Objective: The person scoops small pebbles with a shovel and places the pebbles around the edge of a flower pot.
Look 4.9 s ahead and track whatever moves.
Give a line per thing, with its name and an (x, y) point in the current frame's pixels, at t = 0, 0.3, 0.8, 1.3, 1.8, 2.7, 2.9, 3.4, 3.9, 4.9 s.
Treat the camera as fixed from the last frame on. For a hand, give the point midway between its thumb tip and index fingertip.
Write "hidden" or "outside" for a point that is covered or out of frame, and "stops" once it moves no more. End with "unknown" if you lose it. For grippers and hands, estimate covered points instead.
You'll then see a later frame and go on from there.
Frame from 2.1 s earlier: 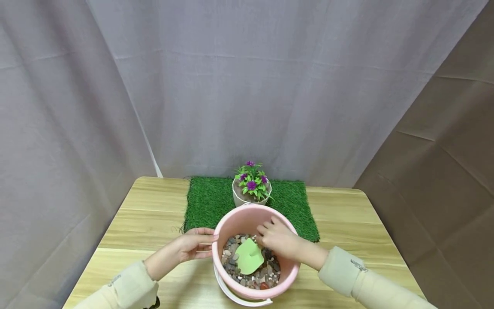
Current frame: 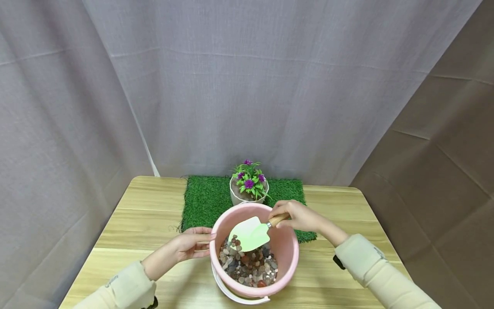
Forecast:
light green shovel with wooden handle: (255, 232) (260, 222) (267, 211) (274, 203) (282, 196) (289, 187) (286, 184) (284, 180) (284, 178) (266, 202)
scoop of small pebbles: (235, 243) (239, 231) (246, 216) (255, 208) (264, 197) (273, 185) (270, 184) (268, 182) hidden hidden
right hand: (280, 222) (285, 214) (293, 204) (300, 200) (308, 194) (312, 186) (308, 184) (304, 180) (306, 177) (291, 197)

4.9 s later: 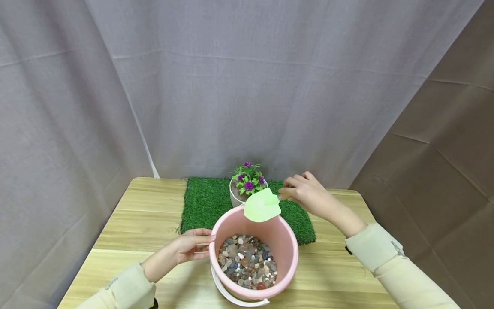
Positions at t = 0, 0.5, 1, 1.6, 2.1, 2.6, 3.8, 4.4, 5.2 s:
light green shovel with wooden handle: (266, 204) (263, 240) (256, 251) (252, 253) (246, 259) (246, 256) (259, 222) (267, 211) (282, 196)
scoop of small pebbles: hidden hidden hidden hidden (239, 275) (236, 272) (245, 232) (252, 219) (266, 202)
right hand: (291, 199) (282, 228) (271, 237) (268, 238) (263, 243) (264, 240) (284, 211) (292, 203) (306, 192)

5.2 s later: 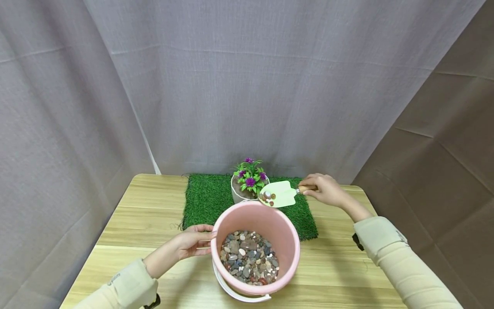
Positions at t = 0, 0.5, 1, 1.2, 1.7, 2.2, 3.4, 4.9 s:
light green shovel with wooden handle: (283, 193) (287, 191) (289, 188) (289, 185) (286, 184) (283, 179) (276, 184) (270, 240)
scoop of small pebbles: (268, 198) (272, 193) (275, 188) (275, 185) (272, 185) hidden hidden hidden
right hand: (308, 189) (312, 189) (313, 186) (312, 184) (305, 183) (306, 180) (301, 180) (287, 228)

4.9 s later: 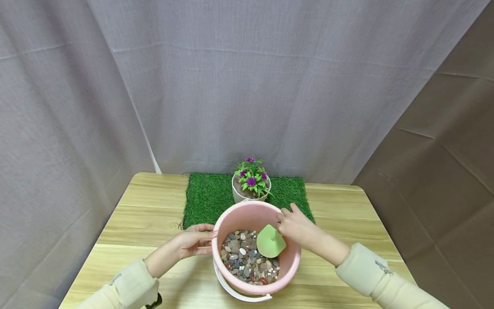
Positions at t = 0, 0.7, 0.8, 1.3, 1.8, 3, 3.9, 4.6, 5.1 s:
light green shovel with wooden handle: (272, 239) (267, 254) (266, 253) (255, 256) (249, 252) (256, 234) (266, 221) (275, 209) (281, 204)
scoop of small pebbles: hidden hidden hidden hidden (237, 261) (244, 241) (253, 226) (262, 213) (268, 205)
right hand: (289, 228) (282, 236) (281, 236) (273, 244) (267, 241) (280, 223) (290, 212) (299, 202) (305, 197)

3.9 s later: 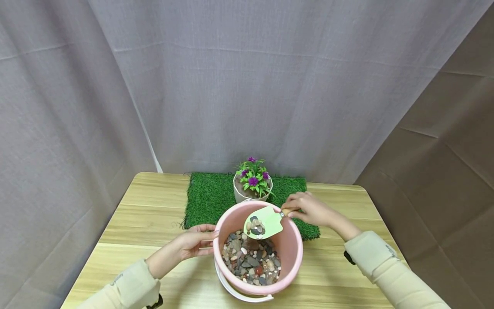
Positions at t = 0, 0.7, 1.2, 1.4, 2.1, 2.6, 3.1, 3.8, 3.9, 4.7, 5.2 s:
light green shovel with wooden handle: (268, 221) (276, 209) (282, 204) (285, 198) (291, 189) (287, 188) (281, 182) (278, 174) (276, 174) (275, 166) (281, 164)
scoop of small pebbles: (255, 227) (263, 213) (269, 206) (272, 200) (278, 188) (275, 186) (272, 181) hidden hidden hidden hidden
right hand: (292, 213) (300, 203) (307, 197) (310, 193) (314, 188) (307, 188) (304, 185) (298, 178) (296, 176) (297, 167) (304, 166)

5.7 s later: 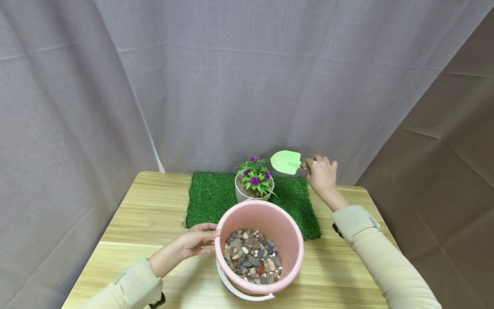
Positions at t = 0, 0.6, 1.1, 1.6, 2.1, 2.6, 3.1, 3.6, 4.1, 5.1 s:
light green shovel with wooden handle: (290, 163) (283, 172) (271, 191) (265, 221) (256, 254) (253, 258) (255, 250) (261, 234) (271, 214) (296, 200)
scoop of small pebbles: hidden hidden hidden hidden hidden (243, 271) (240, 262) (245, 244) (255, 220) (281, 199)
right hand: (313, 165) (308, 173) (298, 190) (288, 217) (275, 241) (275, 248) (278, 239) (286, 225) (298, 208) (320, 199)

